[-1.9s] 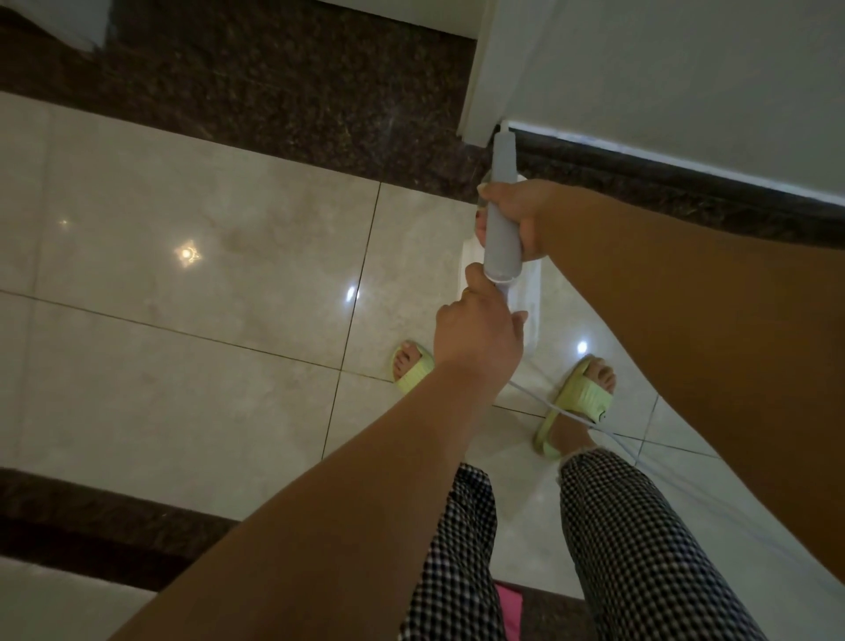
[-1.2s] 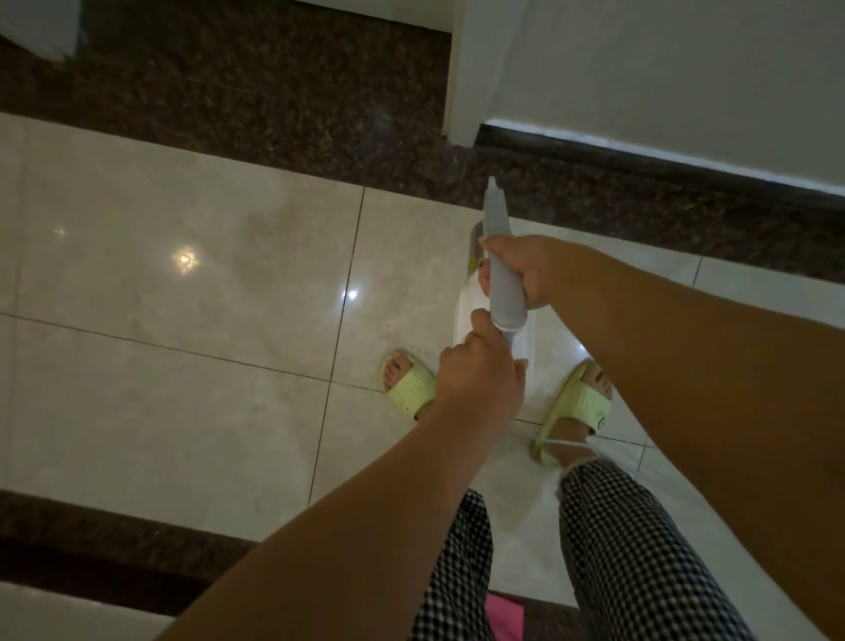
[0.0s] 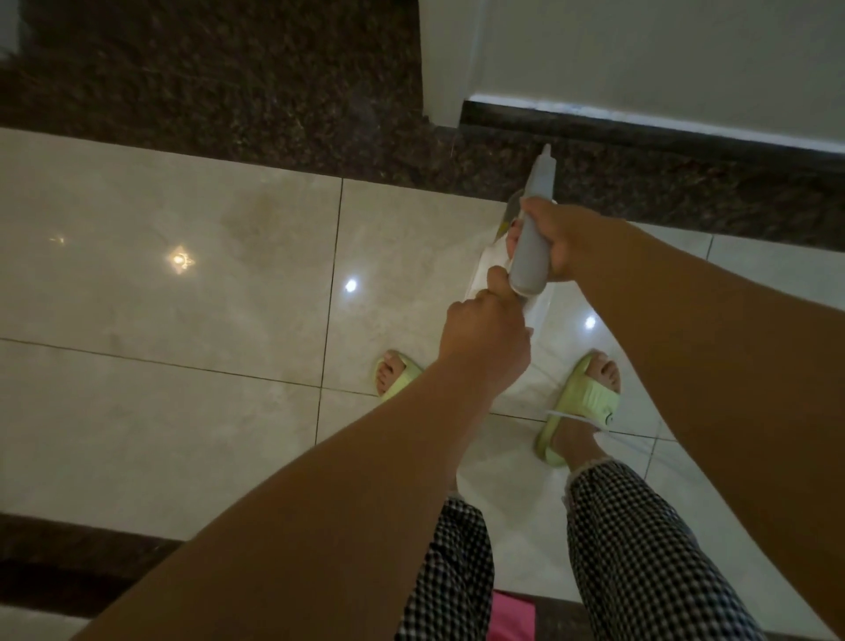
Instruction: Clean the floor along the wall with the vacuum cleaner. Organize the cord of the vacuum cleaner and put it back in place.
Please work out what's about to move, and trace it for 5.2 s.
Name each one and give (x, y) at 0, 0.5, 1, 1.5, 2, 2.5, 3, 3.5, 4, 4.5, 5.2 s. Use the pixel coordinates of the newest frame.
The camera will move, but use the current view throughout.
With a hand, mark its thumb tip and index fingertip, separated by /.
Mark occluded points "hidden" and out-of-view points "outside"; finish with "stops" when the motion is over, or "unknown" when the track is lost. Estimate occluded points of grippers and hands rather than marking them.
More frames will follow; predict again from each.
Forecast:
white handheld vacuum cleaner: (518, 259) (442, 259) (409, 251) (386, 246) (390, 289) (318, 324) (424, 293) (694, 279) outside outside outside
left hand: (529, 318)/(503, 281) (465, 319)/(432, 288) (460, 303)/(423, 280) (423, 300)/(386, 280) (449, 335)/(412, 316) (380, 353)/(344, 342) (473, 356)/(447, 328) (716, 347)/(711, 309) outside outside outside
right hand: (513, 201)/(513, 220) (423, 200)/(432, 220) (386, 195)/(398, 216) (353, 195)/(370, 212) (361, 242)/(377, 263) (283, 283)/(302, 301) (413, 244)/(420, 269) (723, 231)/(699, 257) outside outside outside

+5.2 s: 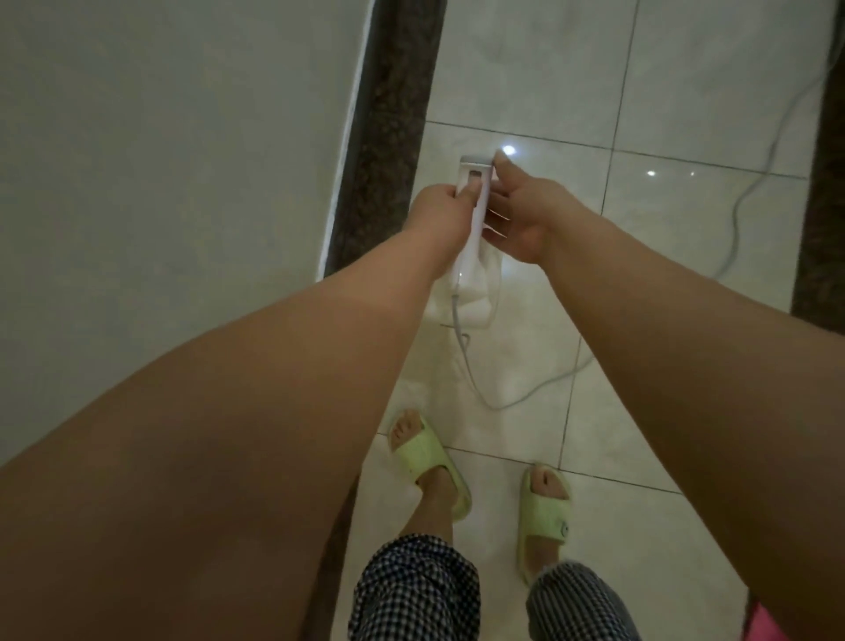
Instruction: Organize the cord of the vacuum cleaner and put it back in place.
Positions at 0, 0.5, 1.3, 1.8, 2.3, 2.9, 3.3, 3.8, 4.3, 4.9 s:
white handheld vacuum cleaner: (470, 241) (460, 197) (531, 72) outside outside outside outside outside outside outside
grey power cord: (528, 394) (467, 312) (573, 61) outside outside outside outside outside outside outside
left hand: (478, 173)/(480, 200) (469, 108)/(464, 148) (566, 23)/(546, 4) outside outside outside outside outside outside outside
right hand: (491, 155)/(469, 190) (484, 268)/(470, 274) (610, 72)/(593, 74) outside outside outside outside outside outside outside

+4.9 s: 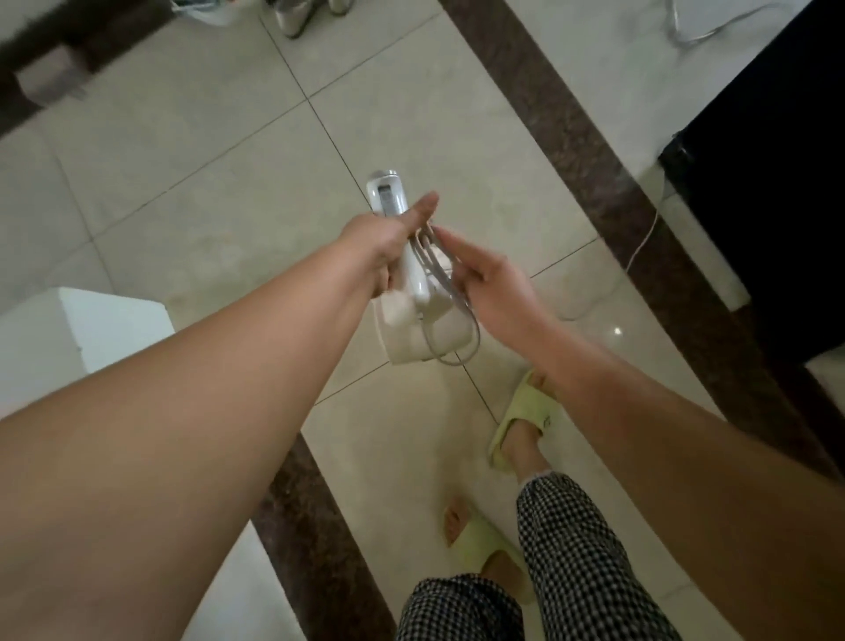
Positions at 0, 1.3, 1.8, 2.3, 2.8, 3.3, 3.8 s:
white handheld vacuum cleaner: (412, 275) outside outside outside outside outside outside
grey power cord: (446, 288) outside outside outside outside outside outside
left hand: (452, 191)/(428, 230) outside outside outside outside outside outside
right hand: (461, 266)/(431, 228) outside outside outside outside outside outside

